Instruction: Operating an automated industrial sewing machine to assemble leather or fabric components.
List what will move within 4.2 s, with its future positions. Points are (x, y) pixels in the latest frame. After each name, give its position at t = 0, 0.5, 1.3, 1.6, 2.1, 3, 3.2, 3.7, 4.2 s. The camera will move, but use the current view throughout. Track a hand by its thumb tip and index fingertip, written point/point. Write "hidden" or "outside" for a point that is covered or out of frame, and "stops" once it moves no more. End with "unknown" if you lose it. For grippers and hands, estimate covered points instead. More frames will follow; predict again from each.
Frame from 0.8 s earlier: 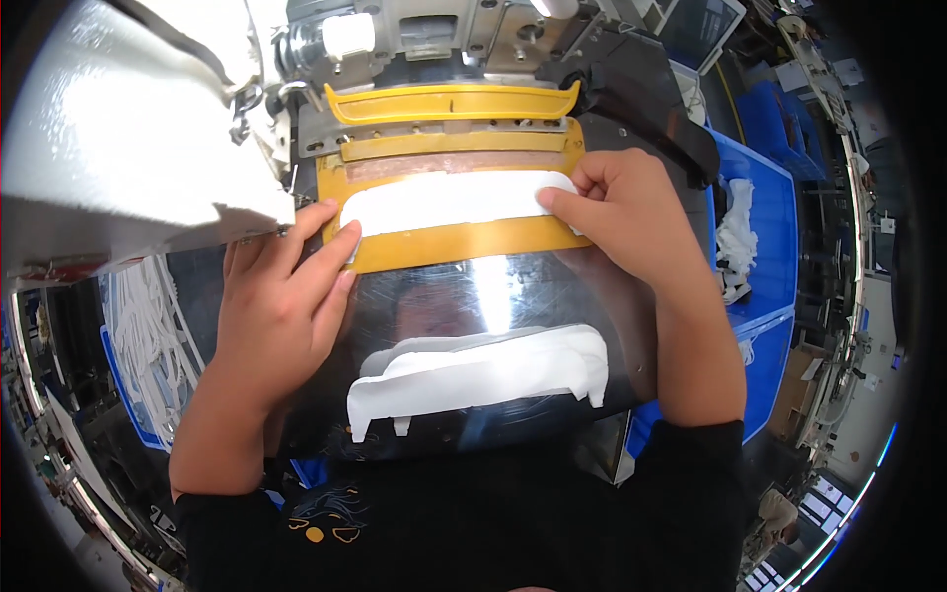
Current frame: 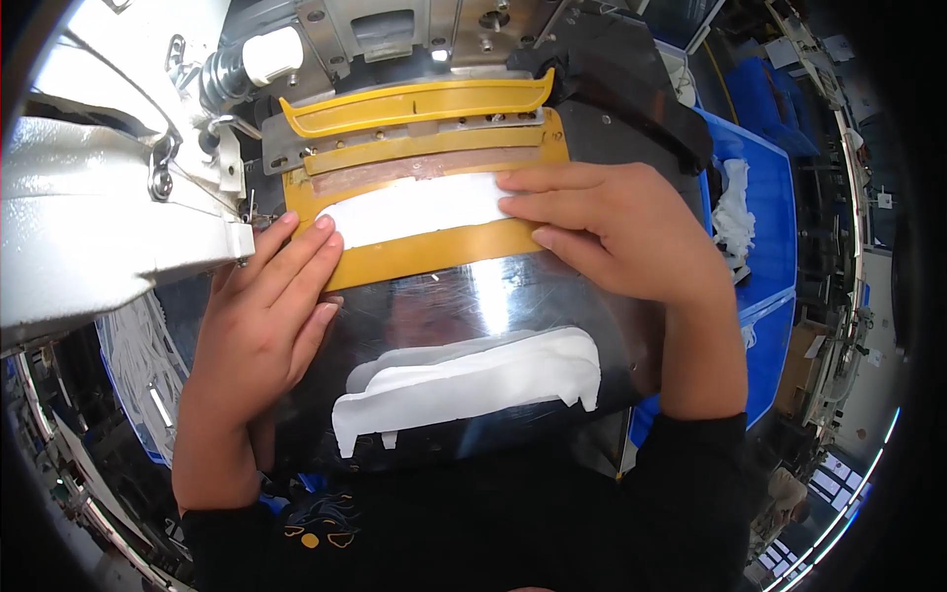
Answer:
black fabric piece: hidden hidden (632, 88) (413, 198) (404, 204) (423, 199) (435, 198) (437, 203) (427, 203)
left hand: (318, 303)/(329, 244) (310, 310)/(314, 260) (318, 290)/(307, 256) (316, 279)/(306, 253) (342, 298)/(333, 251) (331, 296)/(331, 255) (329, 299)/(328, 256) (319, 311)/(320, 263) (321, 323)/(316, 273)
right hand: (547, 233)/(522, 210) (581, 153)/(579, 130) (664, 70)/(669, 73) (428, 179)/(449, 174) (400, 188)/(418, 172) (460, 185)/(502, 173) (526, 187)/(562, 190) (574, 236)/(563, 212) (578, 224)/(568, 194)

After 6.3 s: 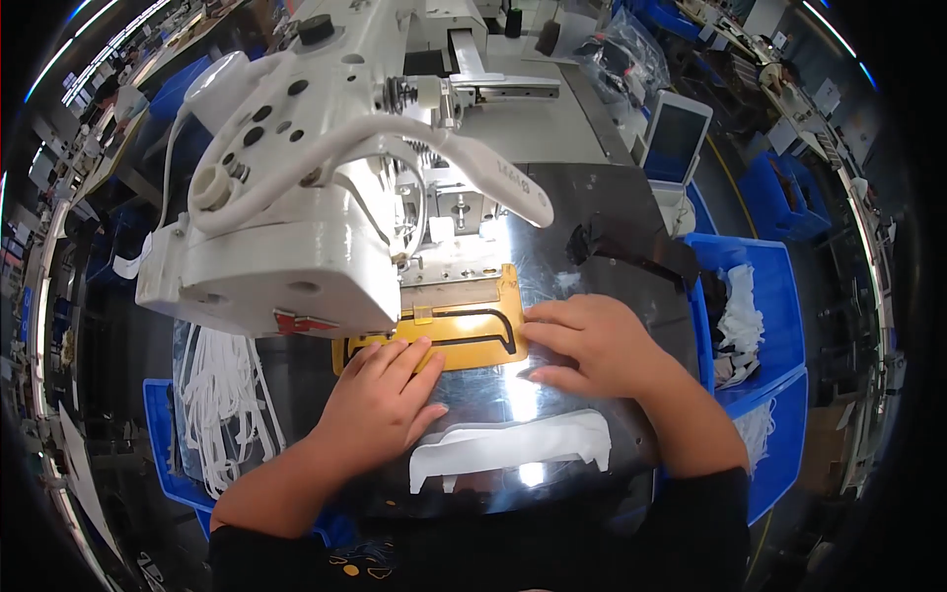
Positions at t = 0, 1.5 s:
yellow hinged template lid: (426, 336) (473, 285)
left hand: (438, 412)/(435, 361) (417, 390)/(403, 338)
right hand: (535, 377)/(535, 334) (544, 341)/(539, 296)

